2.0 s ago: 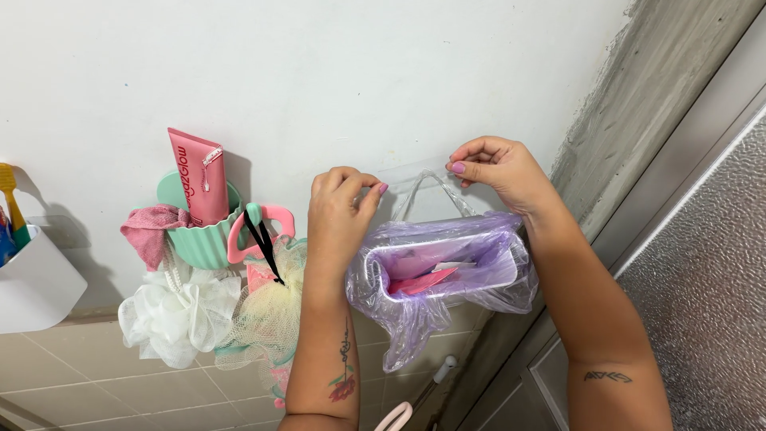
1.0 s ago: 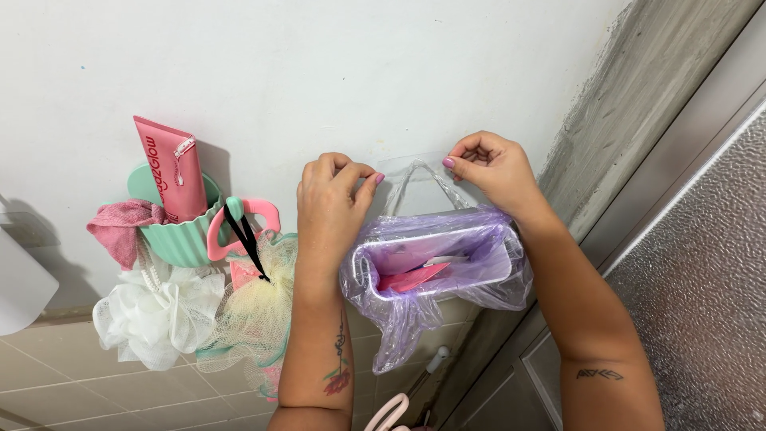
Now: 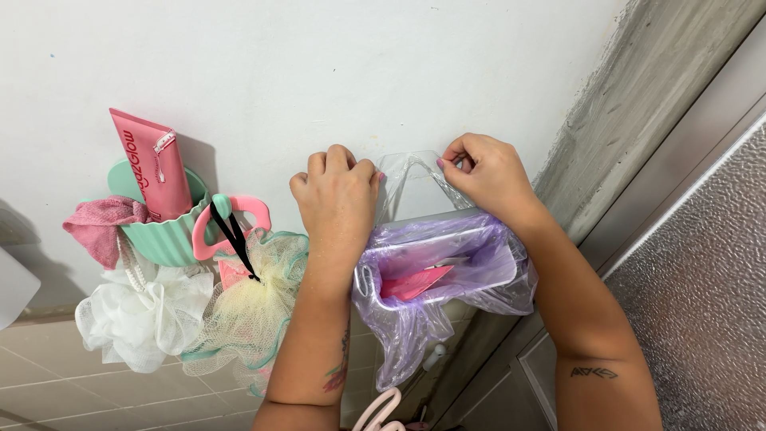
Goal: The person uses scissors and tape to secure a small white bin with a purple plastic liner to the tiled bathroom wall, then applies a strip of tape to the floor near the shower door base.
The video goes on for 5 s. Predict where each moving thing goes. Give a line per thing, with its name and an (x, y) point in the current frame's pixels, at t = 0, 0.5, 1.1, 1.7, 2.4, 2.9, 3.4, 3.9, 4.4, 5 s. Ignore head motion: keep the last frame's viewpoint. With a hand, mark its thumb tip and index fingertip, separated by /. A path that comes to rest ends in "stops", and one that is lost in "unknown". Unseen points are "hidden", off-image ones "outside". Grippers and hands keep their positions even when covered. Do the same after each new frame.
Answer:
small white bin with purple liner: (443, 266) (449, 271) (444, 260) (441, 262) (440, 260) (442, 262) (442, 260) (439, 257) (424, 280) (424, 280)
left hand: (378, 178)/(368, 177) (379, 171)/(364, 170) (359, 179)/(370, 163) (359, 186)/(390, 163) (341, 195)/(376, 160) (342, 199)/(380, 163) (351, 198)/(377, 161) (349, 207)/(371, 167) (350, 210)/(368, 171) (346, 222)/(346, 198)
right hand: (442, 164)/(450, 161) (445, 166)/(472, 161) (422, 157)/(383, 160) (451, 152)/(418, 161) (452, 160)/(435, 157) (473, 150)/(427, 158) (454, 145)/(417, 153) (417, 162)/(394, 160) (422, 156)/(396, 163) (452, 179)/(452, 166)

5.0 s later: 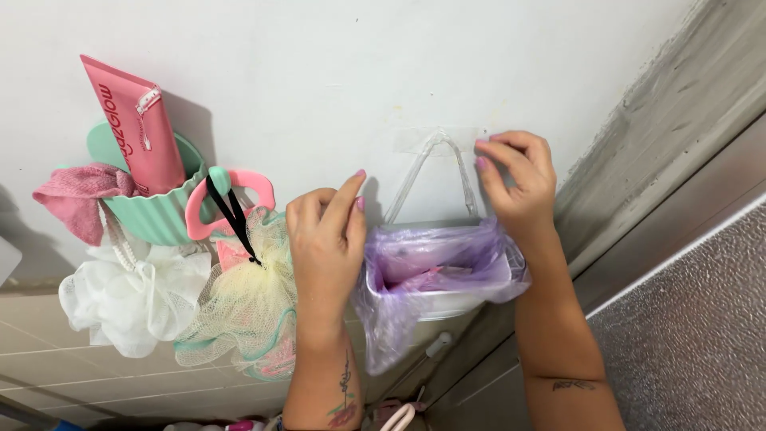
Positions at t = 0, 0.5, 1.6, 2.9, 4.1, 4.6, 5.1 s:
strip of clear tape: (439, 140) (435, 138) (410, 144) (406, 138) (403, 142) (415, 151) (409, 150)
left hand: (360, 205)/(361, 178) (373, 226)/(373, 203) (357, 216)/(356, 194) (365, 200)/(363, 180) (370, 194)/(366, 171) (380, 183)/(377, 155) (391, 178)/(392, 146)
right hand: (481, 161)/(483, 147) (455, 144)/(459, 135) (395, 142)/(393, 134) (400, 134)/(388, 120) (398, 132)/(391, 118) (412, 146)/(412, 144) (407, 148)/(403, 139)

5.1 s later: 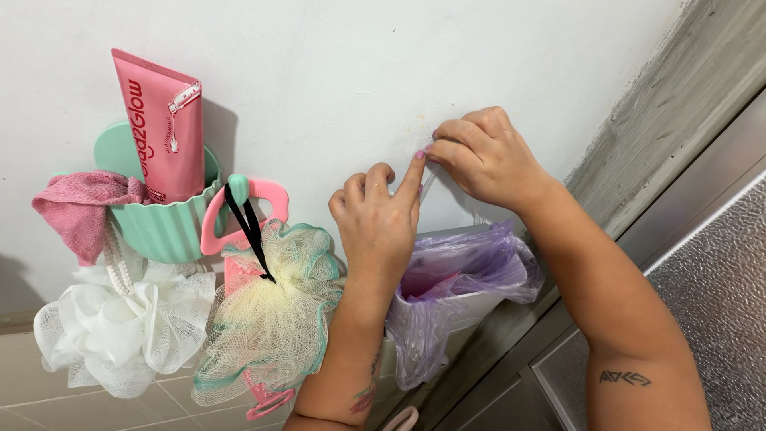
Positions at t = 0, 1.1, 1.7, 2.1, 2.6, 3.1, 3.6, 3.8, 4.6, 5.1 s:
strip of clear tape: (431, 162) (443, 148) (447, 152) (450, 150) (452, 150) (442, 150) (439, 149) (440, 150) (451, 149) (461, 147)
left hand: (416, 188)/(420, 155) (406, 195)/(403, 161) (420, 204)/(421, 173) (427, 204)/(432, 172) (436, 200)/(443, 174) (419, 209)/(425, 185) (410, 203)/(414, 179) (411, 204)/(414, 179) (436, 201)/(437, 172) (435, 201)/(435, 173)
right hand: (432, 158)/(431, 148) (477, 142)/(460, 146) (487, 140)/(474, 139) (496, 134)/(478, 144) (471, 171)/(481, 165) (433, 172)/(452, 141) (426, 167)/(439, 136) (427, 172)/(441, 142) (474, 145)/(483, 144) (497, 148)/(507, 148)

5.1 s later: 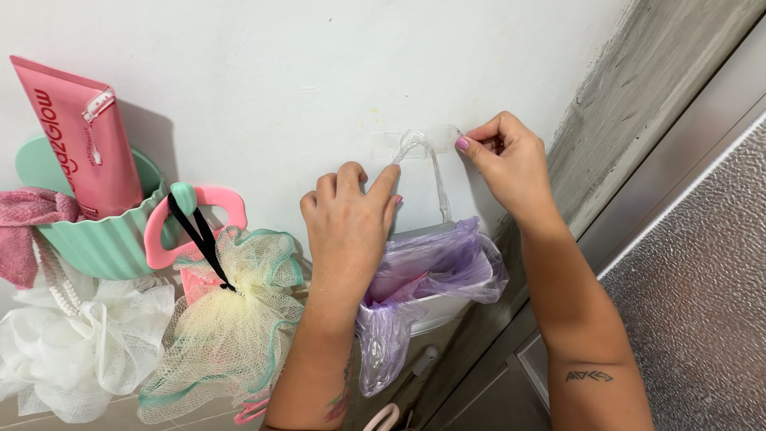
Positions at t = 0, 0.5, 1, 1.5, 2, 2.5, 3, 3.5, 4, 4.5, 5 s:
small white bin with purple liner: (429, 278) (429, 278) (429, 278) (429, 278) (429, 278) (420, 285) (410, 289) (433, 277) (437, 255) (437, 249) (461, 270)
left hand: (397, 200)/(393, 171) (398, 201)/(394, 169) (403, 205)/(397, 174) (401, 199)/(398, 175) (396, 195)/(400, 181) (384, 224)/(386, 208) (316, 286)/(307, 262) (359, 327)/(330, 288) (381, 297)/(337, 251) (318, 252)/(295, 211) (358, 222)/(359, 211)
right hand: (459, 141)/(470, 140) (488, 144)/(502, 150) (538, 172)/(538, 157) (513, 158)/(507, 160) (484, 223)/(471, 217) (491, 287)/(485, 279) (433, 321)/(456, 267) (443, 293)/(467, 236) (452, 272)/(474, 216) (454, 269)/(476, 212) (459, 274)/(480, 215)

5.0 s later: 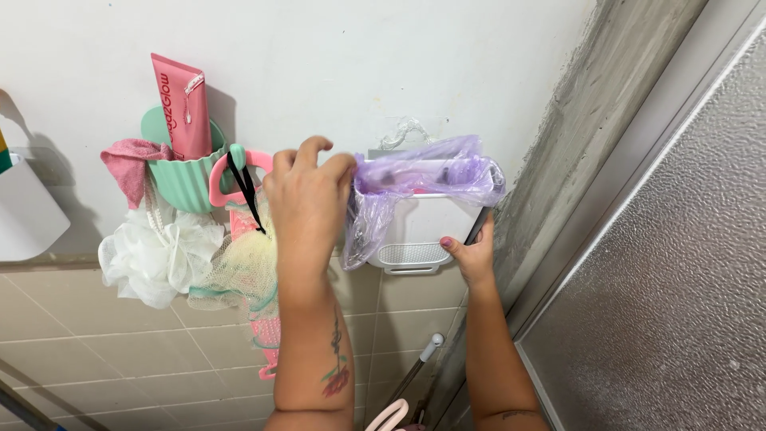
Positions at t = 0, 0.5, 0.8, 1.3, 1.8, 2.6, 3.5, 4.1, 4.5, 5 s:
small white bin with purple liner: (423, 210) (432, 216) (404, 212) (414, 214) (410, 211) (403, 182) (395, 180) (398, 157) (405, 157) (404, 152)
left hand: (351, 171)/(352, 163) (433, 173)/(421, 141) (449, 187)/(451, 188) (373, 207)/(366, 184) (375, 227)/(363, 194) (367, 183)/(364, 153) (372, 202)/(360, 180) (372, 168)/(355, 147) (368, 158)/(358, 131) (382, 169)/(344, 122)
right hand: (444, 239)/(472, 196) (435, 249)/(468, 204) (435, 248)/(469, 203) (440, 242)/(471, 197) (449, 246)/(479, 198) (450, 185)/(448, 125) (469, 206)/(458, 167) (477, 172)/(451, 109) (451, 171)/(477, 121) (385, 185)/(407, 145)

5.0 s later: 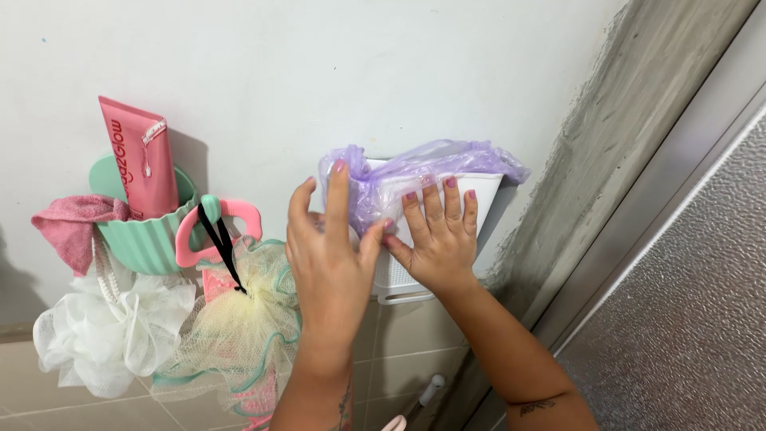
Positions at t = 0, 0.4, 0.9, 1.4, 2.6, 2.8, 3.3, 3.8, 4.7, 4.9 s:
small white bin with purple liner: (421, 220) (418, 228) (416, 229) (408, 237) (410, 234) (411, 236) (408, 236) (409, 233) (419, 238) (419, 238)
left hand: (385, 222)/(340, 173) (409, 316)/(383, 306) (411, 301)/(381, 285) (405, 302)/(381, 284) (396, 303)/(381, 279) (395, 307)/(383, 291) (376, 302)/(376, 294) (375, 291)/(370, 278) (314, 282)/(303, 270) (345, 318)/(329, 286)
right hand: (384, 232)/(409, 189) (384, 248)/(412, 215) (497, 184)/(505, 180) (411, 182)/(423, 168) (419, 177)/(422, 156) (418, 182)/(424, 160) (415, 184)/(435, 161) (422, 180)/(455, 157) (498, 138)/(495, 124) (480, 157)/(476, 152)

